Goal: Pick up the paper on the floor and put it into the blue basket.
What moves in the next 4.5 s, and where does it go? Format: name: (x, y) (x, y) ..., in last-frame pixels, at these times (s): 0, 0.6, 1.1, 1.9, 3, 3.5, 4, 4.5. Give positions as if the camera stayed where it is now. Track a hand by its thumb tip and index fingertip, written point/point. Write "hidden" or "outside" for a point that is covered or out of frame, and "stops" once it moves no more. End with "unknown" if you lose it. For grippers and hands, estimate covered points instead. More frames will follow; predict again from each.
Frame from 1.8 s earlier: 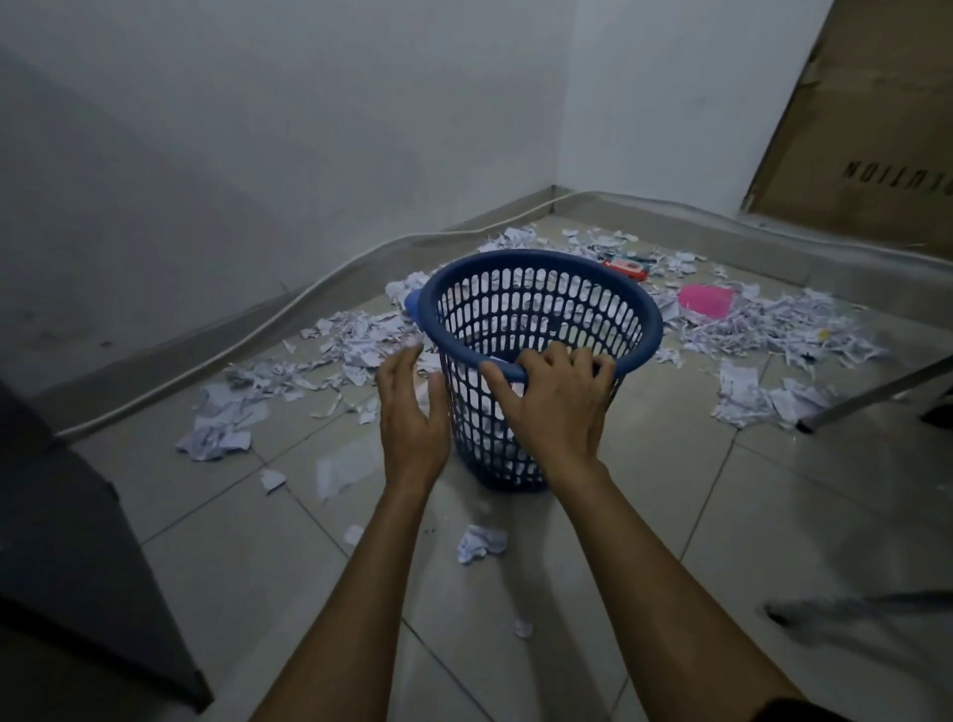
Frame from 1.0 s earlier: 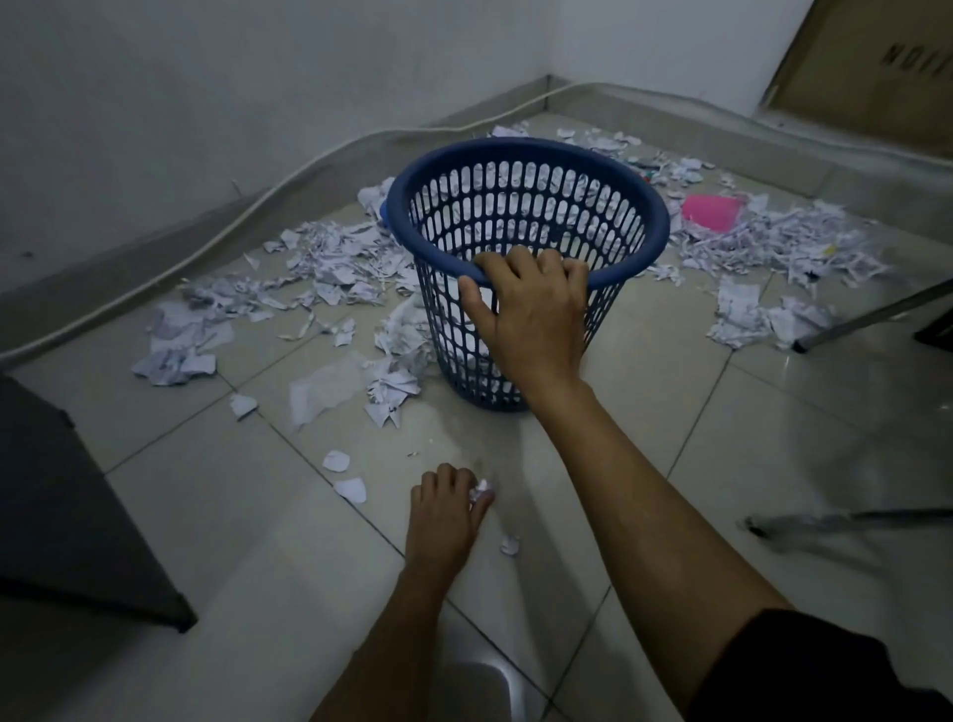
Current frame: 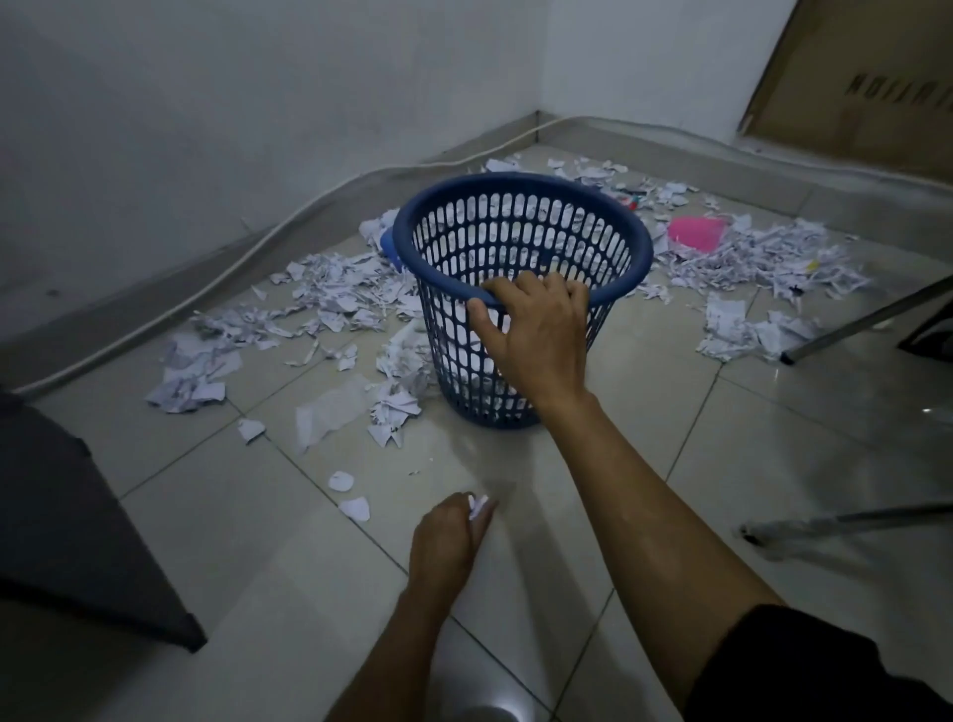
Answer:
blue plastic basket: (517, 295) (517, 291) (514, 287) (500, 286) (531, 272) (541, 265) (551, 262) (527, 268)
small crumpled white paper: (476, 506) (439, 185) (480, 289) hidden hidden hidden hidden hidden
small rounded paper scrap: (341, 481) (341, 481) (341, 481) (341, 481) (383, 415) hidden hidden hidden
left hand: (485, 499)/(470, 529) (467, 178)/(446, 218) (428, 217)/(426, 225) (346, 388)/(340, 373) (393, 407)/(384, 410) (393, 290)/(395, 315) (479, 171)/(499, 155) (400, 371)/(402, 354)
right hand: (480, 293)/(492, 291) (504, 289)/(510, 292) (472, 297)/(498, 309) (412, 267)/(449, 292) (462, 258)/(501, 287) (475, 258)/(513, 289) (474, 261)/(509, 291) (450, 265)/(490, 292)

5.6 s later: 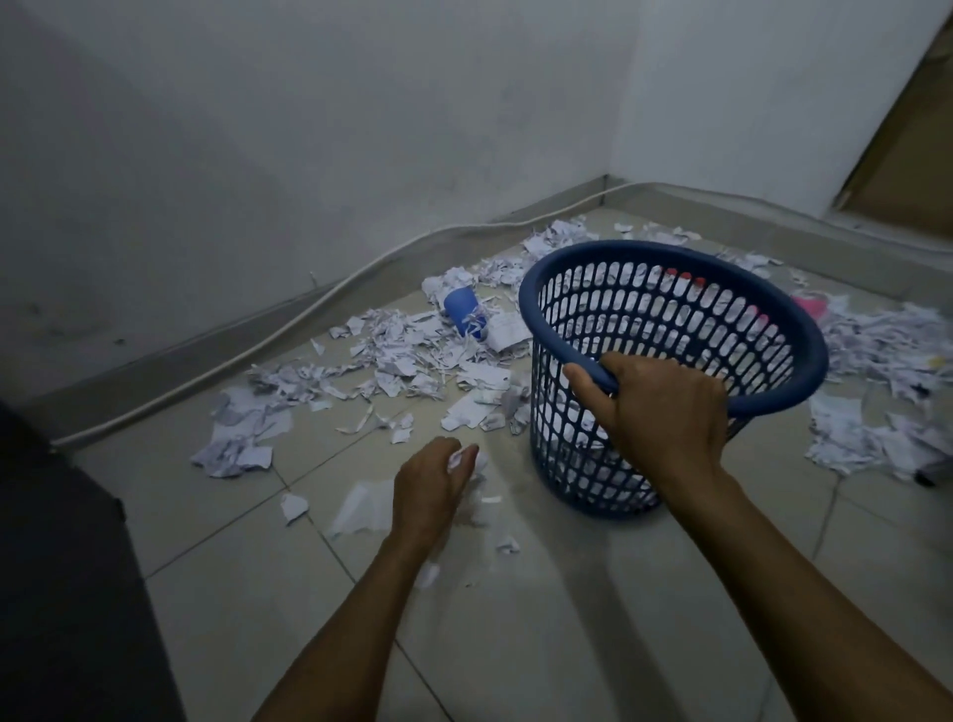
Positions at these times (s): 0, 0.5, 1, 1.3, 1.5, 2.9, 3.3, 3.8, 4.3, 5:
blue plastic basket: (655, 372) (687, 377) (705, 374) (703, 367) (698, 367) (645, 385) (628, 395) (631, 388) (627, 391) (613, 396)
clump of torn white paper: (462, 462) (516, 299) (690, 237) (714, 316) (694, 373) hidden hidden hidden hidden hidden
small white paper scrap: (427, 575) (427, 575) (427, 575) (427, 575) (427, 575) (427, 575) (427, 575) (505, 560) hidden hidden
left hand: (470, 446)/(458, 470) (518, 283)/(502, 320) (686, 189)/(653, 222) (702, 283)/(681, 297) (687, 296)/(673, 306) (457, 332)/(461, 341) (465, 571)/(444, 525) (526, 556)/(513, 546) (484, 551)/(460, 579) (452, 615)/(445, 593)
right hand: (573, 360)/(618, 395) (600, 378)/(648, 411) (598, 382)/(635, 416) (611, 388)/(642, 423) (604, 382)/(637, 414) (535, 377)/(578, 402) (524, 382)/(571, 413) (545, 382)/(595, 415) (560, 394)/(610, 425) (550, 400)/(595, 424)

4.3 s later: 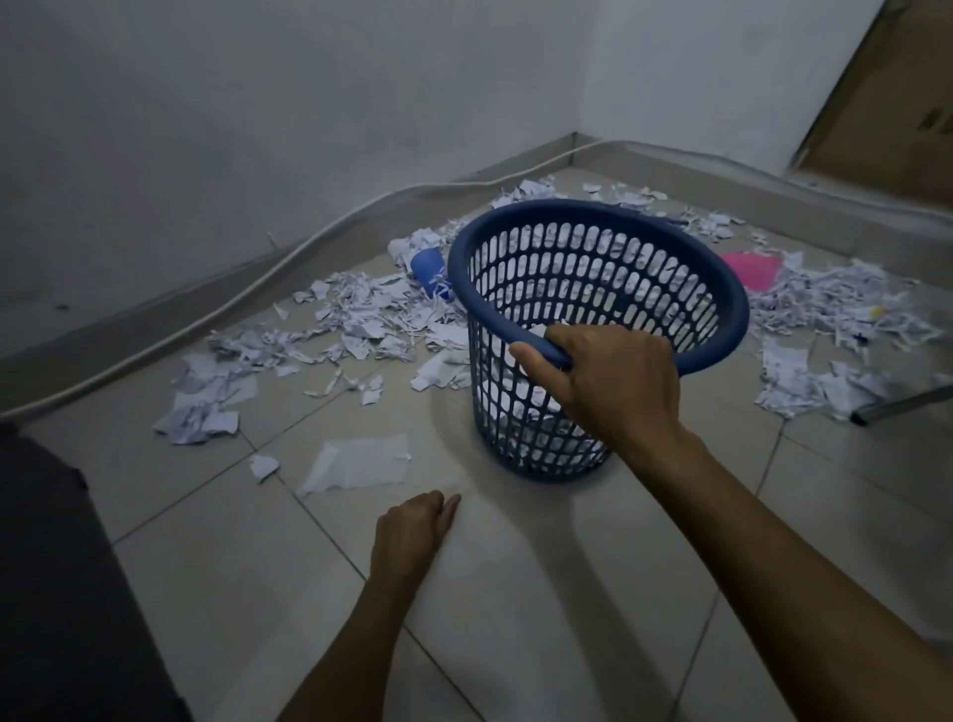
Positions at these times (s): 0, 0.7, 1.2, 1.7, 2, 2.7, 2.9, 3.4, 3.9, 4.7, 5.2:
blue plastic basket: (584, 333) (570, 339) (576, 341) (584, 339) (586, 338) (561, 333) (560, 334) (562, 331) (570, 331) (566, 331) (527, 304)
thin translucent paper sheet: (357, 463) (357, 463) (357, 463) (357, 463) (357, 463) (357, 463) (357, 463) (359, 434) (406, 216) hidden hidden
left hand: (455, 498)/(432, 526) (424, 558)/(418, 540) (409, 536)/(414, 546) (486, 228)/(481, 233) (528, 255)/(529, 244) (348, 431)/(340, 418) (345, 480)/(331, 454) (355, 432)/(355, 435) (403, 241)/(403, 246) (409, 268)/(410, 270) (325, 337)/(324, 346)
right hand: (519, 338)/(568, 368) (509, 344)/(554, 368) (516, 341)/(557, 367) (507, 348)/(560, 370) (506, 348)/(557, 370) (458, 328)/(509, 362) (465, 324)/(514, 361) (464, 324)/(514, 359) (460, 322)/(508, 353) (447, 313)/(489, 338) (416, 267)/(458, 296)

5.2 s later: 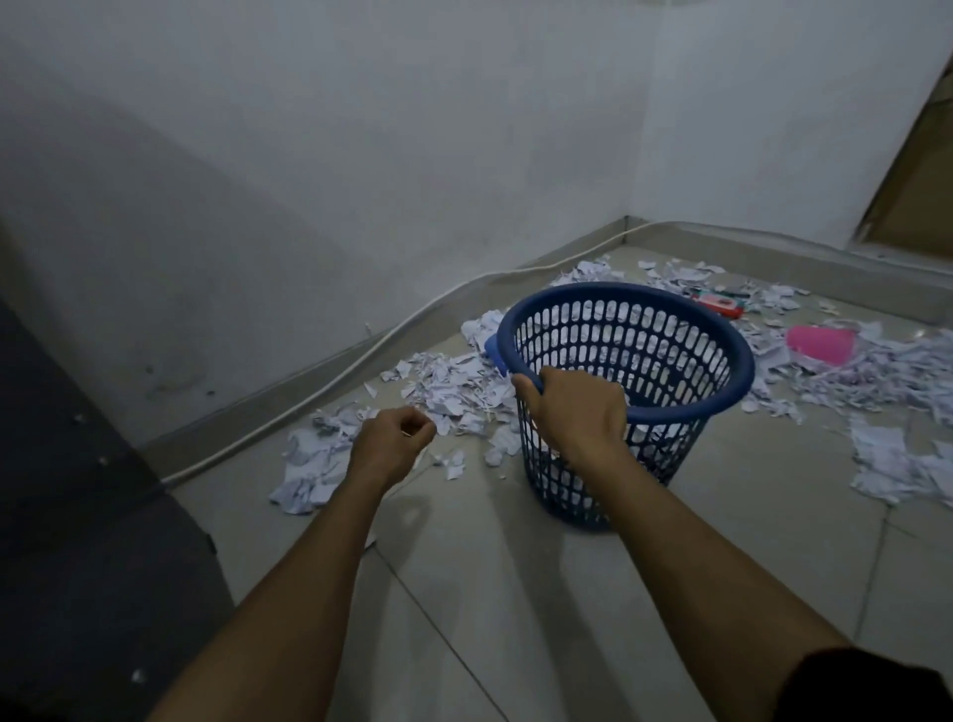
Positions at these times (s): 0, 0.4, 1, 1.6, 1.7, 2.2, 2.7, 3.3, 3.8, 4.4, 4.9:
blue plastic basket: (618, 399) (611, 384) (530, 366) (519, 369) (518, 369) (519, 364) (516, 358) (517, 359) (524, 361) (543, 363) (551, 359)
small angular paper scrap: (364, 540) (364, 540) (364, 540) (367, 523) (365, 517) hidden hidden hidden hidden hidden hidden
large crumpled paper wad: (302, 493) (302, 493) (302, 493) (302, 493) (302, 493) (312, 492) (324, 493) (351, 486) (344, 428) (440, 251) (528, 309)
left hand: (432, 424)/(432, 433) (454, 397)/(450, 405) (380, 457)/(377, 459) (368, 518)/(360, 549) (365, 517)/(360, 539) (323, 492)/(321, 494) (350, 487)/(310, 484) (362, 502)/(346, 511) (364, 437)/(366, 453) (461, 278)/(454, 292) (524, 288)/(508, 301)
right hand: (518, 368)/(551, 389) (504, 364)/(532, 378) (436, 360)/(468, 376) (434, 359)/(469, 378) (433, 359)/(469, 378) (437, 362)/(473, 381) (432, 361)/(469, 380) (432, 360)/(469, 380) (438, 357)/(473, 376) (446, 360)/(476, 377) (450, 361)/(478, 376)

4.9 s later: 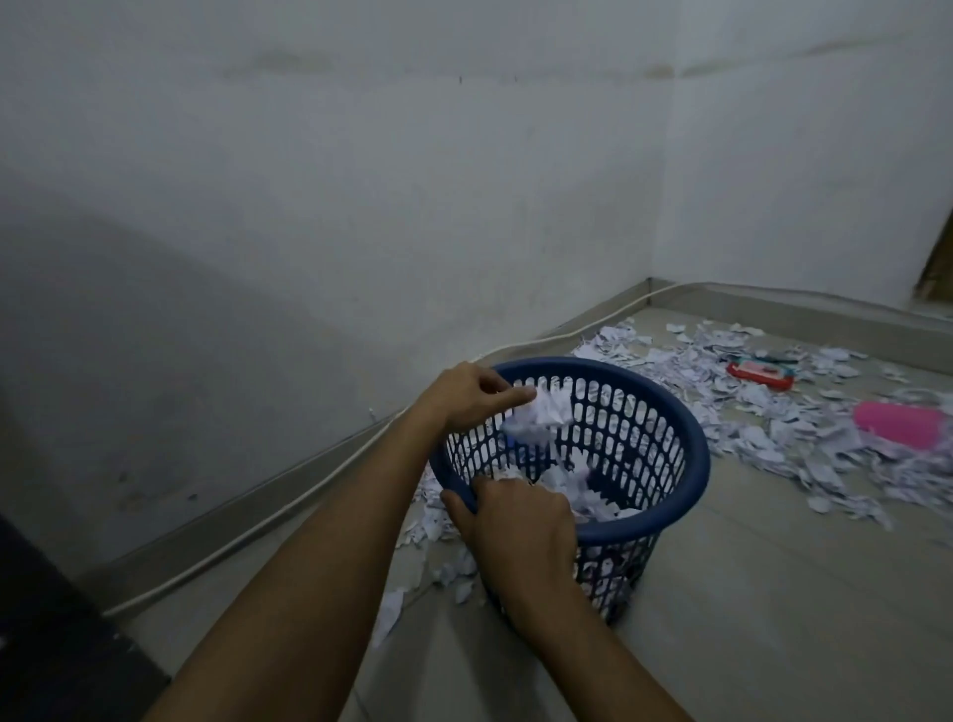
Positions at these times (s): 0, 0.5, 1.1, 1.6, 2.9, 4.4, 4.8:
blue plastic basket: (569, 479) (557, 487) (548, 478) (551, 476) (570, 473) (596, 451) (608, 456)
large crumpled paper wad: (538, 415) (563, 494) hidden hidden hidden hidden hidden
flat white paper piece: (286, 592) (286, 592) (327, 613) (364, 558) (567, 461) hidden hidden
handful of torn paper scraps: hidden hidden (335, 553) hidden hidden (384, 572) (412, 545)
left hand: (532, 388)/(516, 399) (364, 488)/(366, 502) (324, 658)/(326, 658) (358, 539)/(365, 544) (517, 377)/(518, 387) (405, 586)/(395, 602) (421, 535)/(416, 549)
right hand: (443, 485)/(480, 498) (436, 477)/(474, 492) (436, 467)/(478, 488) (437, 465)/(481, 483) (448, 471)/(484, 482) (493, 438)/(532, 461) (505, 436)/(543, 460)

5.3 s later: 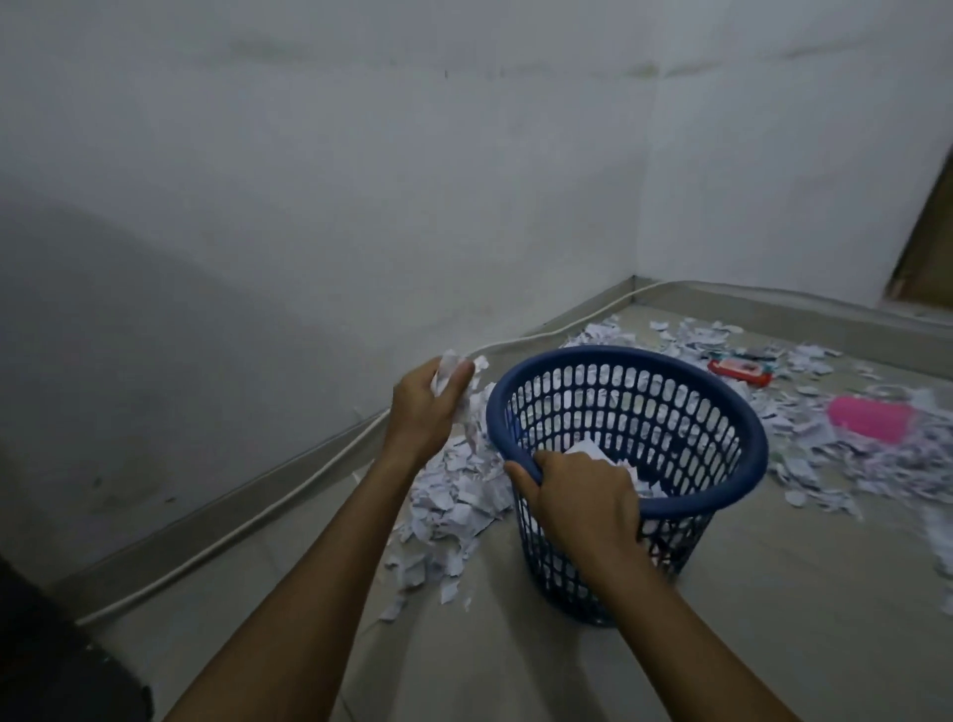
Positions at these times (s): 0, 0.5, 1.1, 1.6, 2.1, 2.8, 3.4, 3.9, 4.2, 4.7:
blue plastic basket: (618, 473) (626, 470) (637, 471) (694, 450) (662, 445) (630, 432) (631, 432) (641, 436) (654, 451) (666, 449)
handful of torn paper scraps: (451, 374) (569, 349) (626, 465) hidden hidden hidden hidden hidden hidden hidden
handful of shredded paper: hidden hidden (426, 564) (426, 564) (426, 564) (426, 564) (453, 554) (445, 518) (478, 422) (617, 344)
left hand: (467, 362)/(457, 394) (587, 324)/(581, 348) (508, 389)/(512, 404) (538, 428)/(534, 437) (463, 473)/(458, 469) (455, 565)/(405, 528) (462, 560)/(447, 566) (461, 509)/(446, 533) (495, 412)/(481, 432) (643, 346)/(622, 352)
right hand: (510, 456)/(546, 476) (505, 459)/(539, 477) (518, 452)/(550, 466) (596, 430)/(627, 450) (566, 424)/(602, 448) (551, 414)/(590, 448) (555, 413)/(595, 447) (566, 424)/(607, 454) (572, 440)/(610, 465) (564, 446)/(603, 468)

